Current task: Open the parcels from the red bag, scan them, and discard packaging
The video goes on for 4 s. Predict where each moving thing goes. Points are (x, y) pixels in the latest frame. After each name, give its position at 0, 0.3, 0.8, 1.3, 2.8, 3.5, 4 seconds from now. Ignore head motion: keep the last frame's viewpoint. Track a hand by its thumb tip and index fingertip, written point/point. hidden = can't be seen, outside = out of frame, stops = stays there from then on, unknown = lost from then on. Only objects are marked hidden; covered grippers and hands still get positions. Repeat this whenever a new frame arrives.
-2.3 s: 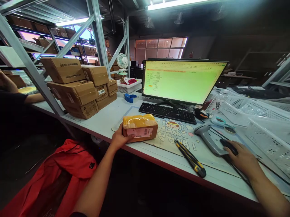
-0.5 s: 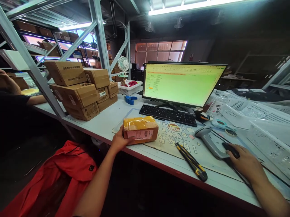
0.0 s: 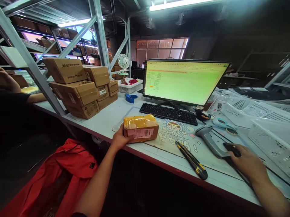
small cardboard parcel with yellow tape: (141, 128) (141, 128) (141, 129) (141, 129) (149, 129) (147, 134) (146, 138)
yellow and black utility knife: (192, 160) (192, 160) (192, 160) (192, 160) (163, 132) (177, 133) (160, 129)
black computer mouse: (232, 150) (232, 150) (233, 150) (233, 149) (241, 163) (241, 163) hidden
left hand: (134, 135)/(127, 124) (134, 135)/(127, 123) (133, 135)/(127, 124) (133, 135)/(127, 123) (142, 135)/(148, 119) (139, 140)/(137, 117) (134, 145)/(135, 120)
right hand: (229, 149)/(229, 145) (228, 149)/(228, 144) (229, 149)/(228, 145) (230, 147)/(230, 143) (161, 140)/(160, 124) (171, 138)/(162, 125) (160, 136)/(149, 130)

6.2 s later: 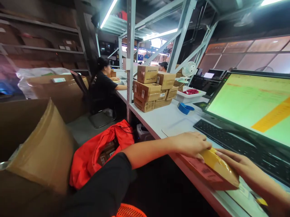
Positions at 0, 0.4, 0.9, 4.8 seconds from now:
left hand: (200, 157)/(207, 149) (204, 162)/(208, 150) (202, 162)/(203, 160) unknown

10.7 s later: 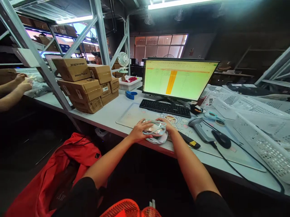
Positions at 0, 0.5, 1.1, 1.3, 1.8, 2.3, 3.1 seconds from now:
clear plastic case with light blue trim: (155, 131) (149, 122) (134, 119) stops
pink adhesive bra cups: (155, 130) (149, 122) (170, 123) (164, 151) (149, 185) (140, 176) (151, 187)
left hand: (154, 137)/(153, 124) (145, 115)/(142, 123) (140, 122)/(135, 112) (152, 168)/(157, 137) (141, 165)/(146, 172) (136, 161)/(138, 166) (147, 212)/(154, 173)
right hand: (154, 118)/(158, 120) (152, 125)/(152, 119) (173, 129)/(173, 131) (166, 156)/(169, 162) (161, 203)/(165, 210) (147, 205)/(148, 197) (160, 172)/(149, 176)

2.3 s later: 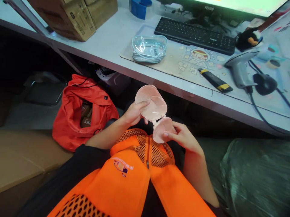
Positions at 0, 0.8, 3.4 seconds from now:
clear plastic case with light blue trim: (149, 49) (149, 49) (151, 111)
pink adhesive bra cups: (156, 114) (165, 122) (149, 111)
left hand: (153, 100)/(153, 106) (159, 136)/(170, 113) (134, 103)/(135, 103)
right hand: (162, 133)/(161, 128) (179, 112)/(163, 114) (156, 116)/(163, 94)

